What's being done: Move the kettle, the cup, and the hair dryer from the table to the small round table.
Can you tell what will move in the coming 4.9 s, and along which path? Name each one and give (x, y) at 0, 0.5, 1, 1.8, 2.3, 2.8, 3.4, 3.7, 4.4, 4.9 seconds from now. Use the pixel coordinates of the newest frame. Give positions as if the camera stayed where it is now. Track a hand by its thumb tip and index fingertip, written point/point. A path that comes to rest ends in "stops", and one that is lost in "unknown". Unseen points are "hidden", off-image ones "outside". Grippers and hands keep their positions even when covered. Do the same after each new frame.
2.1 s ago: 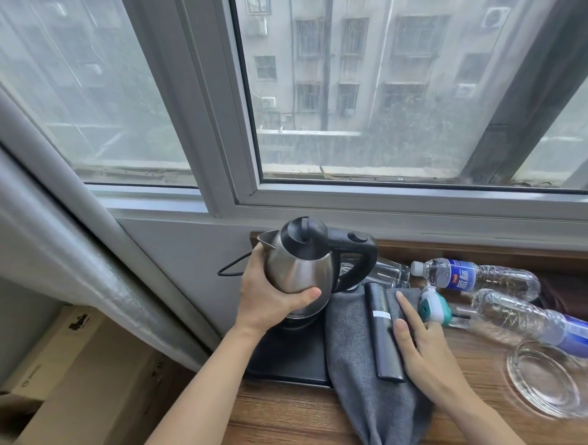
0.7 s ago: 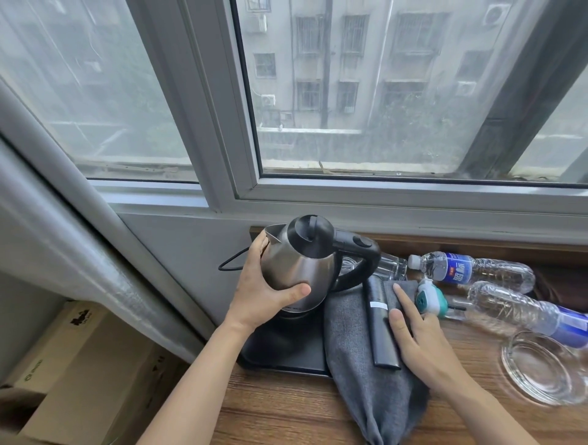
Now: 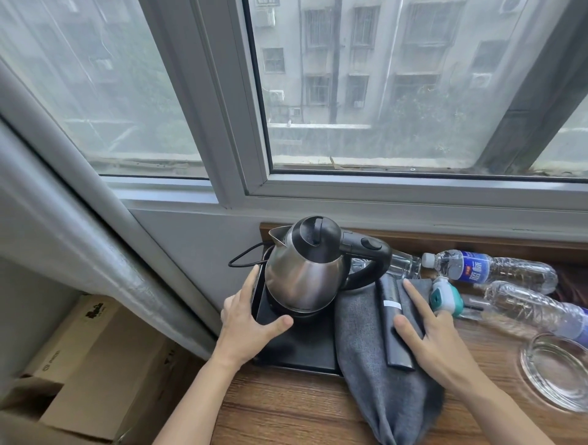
steel electric kettle: (307, 268) (307, 268) (313, 252) outside outside hidden hidden hidden outside outside
black tray: (319, 337) (321, 334) (328, 329) outside outside hidden hidden hidden outside outside
grey drawstring hair dryer bag: (372, 360) (371, 357) (383, 355) outside outside hidden hidden hidden outside outside
slim black remote with white band: (394, 321) (392, 322) (409, 315) outside hidden hidden hidden hidden outside outside
clear glass cup: (401, 266) (402, 267) (420, 257) outside hidden hidden hidden hidden outside outside
clear glass cup: (359, 267) (359, 267) (369, 253) outside outside hidden hidden hidden outside outside
left hand: (291, 319)/(257, 262) (300, 334)/(266, 261) (305, 323)/(267, 247) outside/(542, 212) outside unknown
right hand: (396, 316)/(403, 279) (395, 321)/(404, 283) (410, 318)/(421, 271) outside unknown

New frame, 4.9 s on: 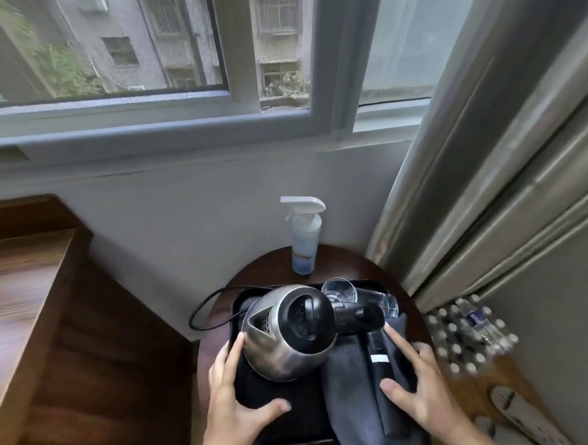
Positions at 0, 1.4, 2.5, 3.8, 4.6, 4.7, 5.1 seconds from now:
steel electric kettle: (290, 334) (287, 313) stops
black tray: (311, 393) (304, 373) stops
grey drawstring hair dryer bag: (356, 390) (366, 378) stops
slim black remote with white band: (385, 382) (377, 346) stops
clear glass cup: (380, 305) (368, 284) stops
clear glass cup: (339, 294) (333, 282) hidden hidden hidden hidden hidden
left hand: (292, 421)/(245, 338) (264, 389)/(207, 330) unknown
right hand: (381, 389)/(391, 326) (371, 339)/(390, 297) unknown

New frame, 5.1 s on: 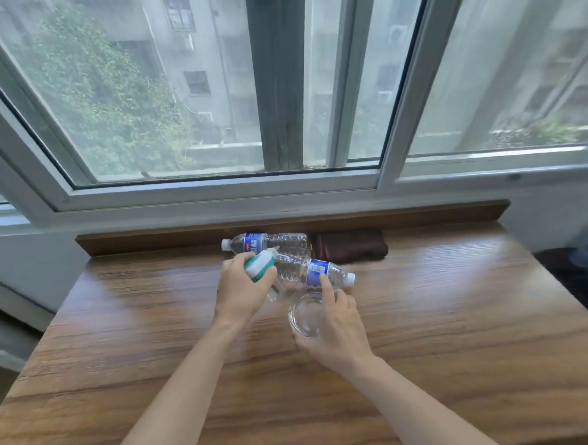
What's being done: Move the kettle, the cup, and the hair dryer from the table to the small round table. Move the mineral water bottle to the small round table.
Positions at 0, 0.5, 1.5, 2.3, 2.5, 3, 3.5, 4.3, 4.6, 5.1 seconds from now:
white and teal plug-in mosquito repeller: (260, 265) (393, 261) outside outside outside outside outside outside stops
round glass ashtray: (310, 314) (439, 314) outside outside outside outside outside stops
left hand: (273, 268)/(257, 254) (403, 281)/(393, 239) outside outside outside outside outside outside outside outside/(568, 302)
right hand: (295, 330)/(324, 273) (420, 333)/(458, 274) outside outside outside outside outside outside outside outside

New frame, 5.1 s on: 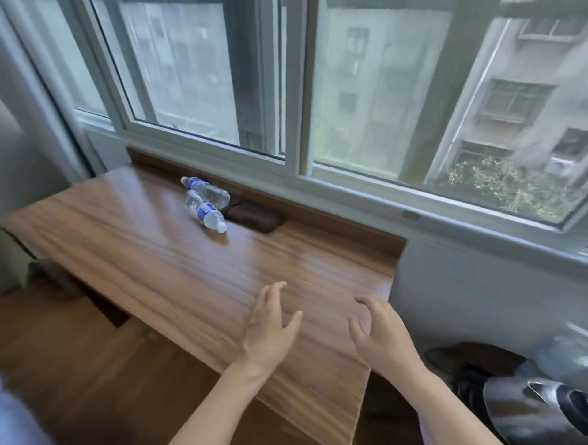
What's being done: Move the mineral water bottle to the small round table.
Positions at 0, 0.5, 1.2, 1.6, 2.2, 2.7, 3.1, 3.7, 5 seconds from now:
water bottle with blue label: (207, 191) (207, 191) (207, 191) (207, 191) (202, 192) (200, 191) (218, 139) (296, 204) outside
water bottle with blue label: (206, 212) (206, 212) (206, 212) (206, 212) (194, 218) (183, 219) (180, 172) (263, 183) (482, 306)
left hand: (298, 308)/(282, 280) (217, 252)/(206, 231) (184, 200)/(183, 189) (179, 217)/(192, 200) (183, 217)/(191, 205) (172, 210)/(181, 210) (174, 183)/(176, 167) (255, 202)/(257, 186) (487, 337)/(493, 306)
right hand: (351, 315)/(355, 294) (247, 256)/(254, 241) (209, 201)/(214, 193) (207, 189)/(213, 187) (194, 191)/(207, 186) (189, 195)/(198, 188) (198, 154)/(208, 142) (266, 205)/(285, 192) (557, 397)/outside

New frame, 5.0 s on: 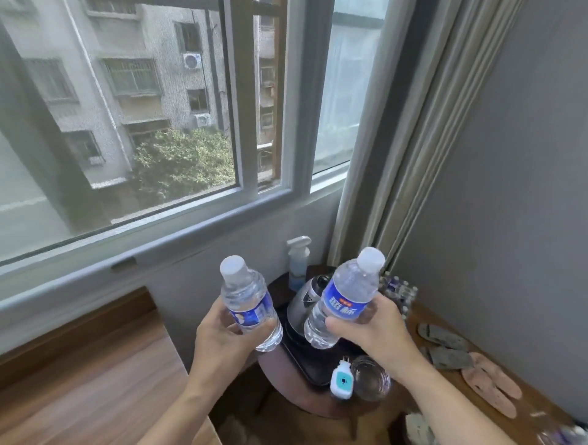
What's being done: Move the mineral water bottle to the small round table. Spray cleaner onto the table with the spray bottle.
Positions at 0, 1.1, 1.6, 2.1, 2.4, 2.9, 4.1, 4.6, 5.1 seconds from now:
water bottle with blue label: (344, 298) (348, 237) (319, 252) (314, 255) (314, 255) (314, 255) (319, 256) stops
water bottle with blue label: (251, 305) (329, 223) (276, 260) (273, 273) (274, 272) (274, 273) (281, 273) stops
white and blue spray bottle: (298, 263) (298, 263) (298, 263) (298, 263) (298, 263) (298, 263) (302, 257) (305, 240) (303, 185)
left hand: (273, 329)/(257, 300) (341, 233)/(337, 224) (287, 270)/(280, 262) (288, 280)/(270, 274) (289, 279)/(271, 274) (290, 283)/(273, 278) (273, 277)/(254, 268) (283, 259)/(266, 249) (319, 211)/(295, 198)
right hand: (329, 326)/(336, 297) (345, 249)/(347, 238) (319, 265)/(320, 253) (311, 264)/(313, 254) (313, 265)/(315, 256) (313, 267)/(312, 255) (299, 246)/(306, 241) (303, 226)/(313, 222) (302, 156)/(320, 154)

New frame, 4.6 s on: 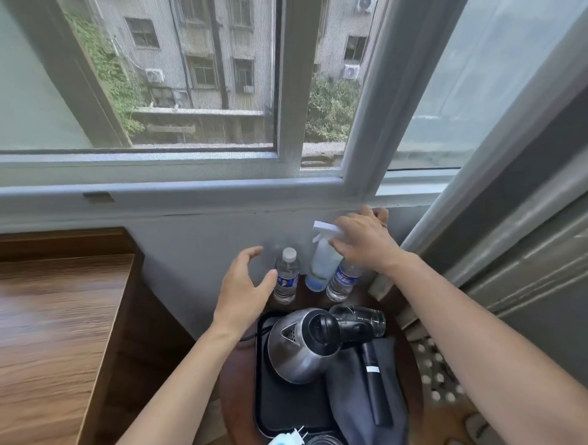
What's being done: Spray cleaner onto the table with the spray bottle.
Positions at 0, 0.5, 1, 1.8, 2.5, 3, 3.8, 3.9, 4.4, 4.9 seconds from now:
white and blue spray bottle: (324, 258) (320, 185) (168, 237) outside outside outside outside outside outside outside
left hand: (274, 271)/(262, 248) (339, 235)/(311, 199) (201, 284)/(170, 241) outside outside outside outside outside unknown
right hand: (333, 237)/(350, 238) (329, 135)/(366, 141) (101, 247)/(88, 190) unknown

